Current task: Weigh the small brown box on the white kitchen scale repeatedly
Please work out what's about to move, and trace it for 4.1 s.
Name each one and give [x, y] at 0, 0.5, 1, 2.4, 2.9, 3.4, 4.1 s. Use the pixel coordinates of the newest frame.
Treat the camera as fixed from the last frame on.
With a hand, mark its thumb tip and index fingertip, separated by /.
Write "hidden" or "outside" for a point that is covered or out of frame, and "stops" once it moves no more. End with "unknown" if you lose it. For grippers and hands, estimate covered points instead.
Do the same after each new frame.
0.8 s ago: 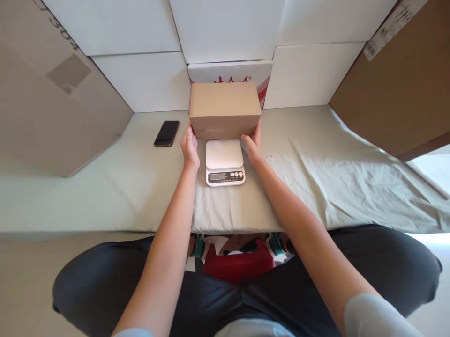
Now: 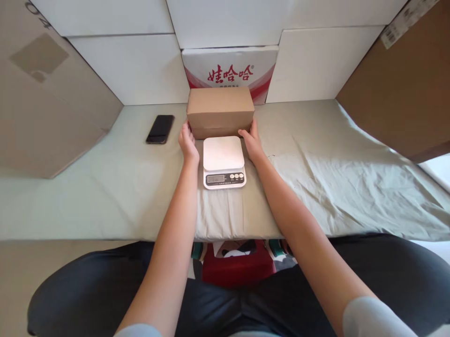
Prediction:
small brown cardboard box: [221, 112] [223, 116] [222, 130] [226, 133] [225, 134] [225, 133] [217, 94]
left hand: [181, 122]/[190, 117] [174, 151]/[176, 134] [177, 158]/[180, 144] [178, 159]/[184, 148] [175, 158]/[180, 147] [180, 158]/[183, 147] unknown
right hand: [239, 130]/[246, 113] [248, 142]/[256, 118] [251, 145]/[253, 128] unknown

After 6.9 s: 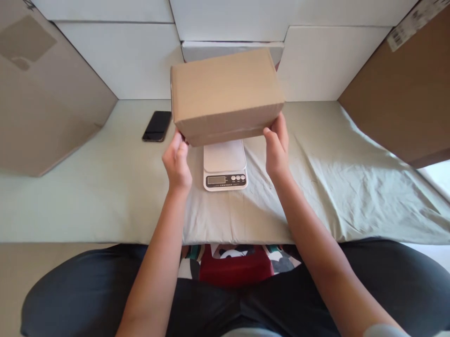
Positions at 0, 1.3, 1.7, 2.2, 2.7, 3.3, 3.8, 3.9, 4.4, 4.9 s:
small brown cardboard box: [226, 97] [225, 135] stops
right hand: [263, 126]/[261, 106] [256, 158]/[261, 142] [257, 159]/[263, 143] [269, 156]/[273, 142] [267, 152]/[264, 141] [269, 152]/[268, 139] [269, 154]/[268, 140] [269, 154]/[267, 141] [268, 155]/[266, 145] [266, 156]/[265, 145]

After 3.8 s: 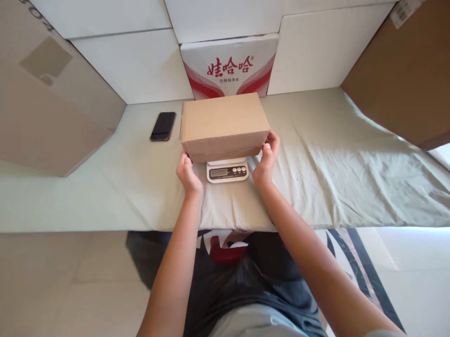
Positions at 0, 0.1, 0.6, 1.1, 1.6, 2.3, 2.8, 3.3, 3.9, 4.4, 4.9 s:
small brown cardboard box: [225, 127] [226, 127] [226, 127] [227, 129] [225, 127] [225, 128] [226, 128] [212, 81] [222, 107] stops
left hand: [184, 155]/[188, 143] [185, 155]/[189, 143] [186, 155]/[190, 143] [187, 156]/[190, 143] [184, 157]/[185, 141] [184, 156]/[186, 140] [187, 159]/[185, 140] [154, 103]/[172, 93] [182, 118]/[193, 112] [184, 120]/[193, 113] [184, 121]/[195, 115]
right hand: [266, 144]/[265, 131] [266, 144]/[264, 132] [264, 145]/[263, 136] [262, 146]/[262, 136] [265, 146]/[265, 135] [268, 144]/[265, 131] [262, 148]/[258, 131] [256, 98]/[252, 93] [252, 110]/[253, 112] unknown

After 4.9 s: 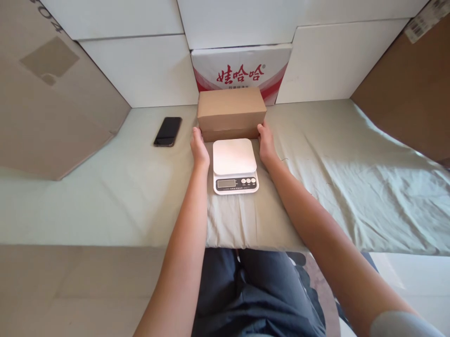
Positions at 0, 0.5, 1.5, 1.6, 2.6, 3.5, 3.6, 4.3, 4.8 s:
small brown cardboard box: [231, 114] [242, 97] [243, 135] [242, 135] [243, 135] [241, 134] [239, 136] [232, 113] [233, 114]
left hand: [191, 128]/[202, 121] [182, 133]/[197, 118] [193, 167]/[201, 152] [193, 167]/[200, 152] [194, 166]/[190, 150] [199, 168]/[198, 152] [192, 170]/[195, 154] [185, 128]/[201, 120] [185, 128]/[202, 119]
right hand: [258, 124]/[253, 117] [281, 139]/[277, 110] [287, 163]/[277, 145] [286, 163]/[276, 145] [303, 150]/[289, 136] [282, 160]/[273, 139] [280, 159]/[274, 135] [260, 118]/[258, 109] [257, 123]/[258, 111]

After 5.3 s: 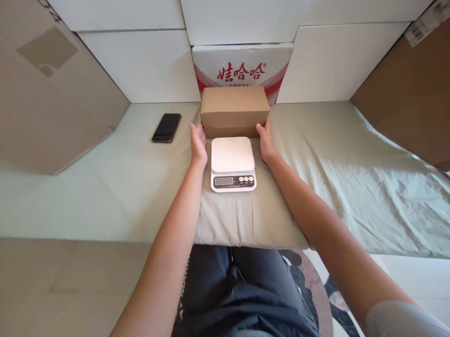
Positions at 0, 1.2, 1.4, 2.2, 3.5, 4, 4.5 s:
small brown cardboard box: [235, 111] [242, 133] stops
left hand: [188, 124]/[203, 118] [191, 173]/[199, 151] [190, 172]/[199, 151] [190, 171]/[195, 150] [175, 146]/[177, 135] [173, 146]/[181, 144] [186, 152]/[191, 146]
right hand: [256, 122]/[259, 111] [270, 162]/[277, 136] [270, 162]/[277, 135] [268, 166]/[275, 138] [289, 149]/[284, 145] [285, 151]/[283, 143] [282, 153]/[275, 138]

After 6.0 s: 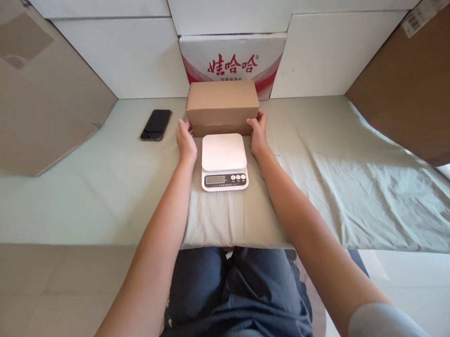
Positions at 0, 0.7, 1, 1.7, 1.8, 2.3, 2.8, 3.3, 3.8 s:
small brown cardboard box: [222, 109] [223, 109] [224, 109] [230, 96] [233, 118] [231, 129] stops
left hand: [176, 116]/[194, 117] [177, 117]/[192, 124] [180, 116]/[192, 124] [170, 137]/[181, 132] [176, 152]/[185, 146] [177, 155]/[186, 154] [162, 154]/[168, 144] [170, 152]/[181, 145] [171, 152]/[183, 149]
right hand: [249, 117]/[253, 113] [248, 120]/[251, 111] [244, 120]/[246, 109] [268, 115]/[263, 107] [270, 138]/[265, 128] [260, 155]/[259, 145] [272, 148]/[277, 128] [273, 146]/[265, 135] [267, 148]/[259, 135]

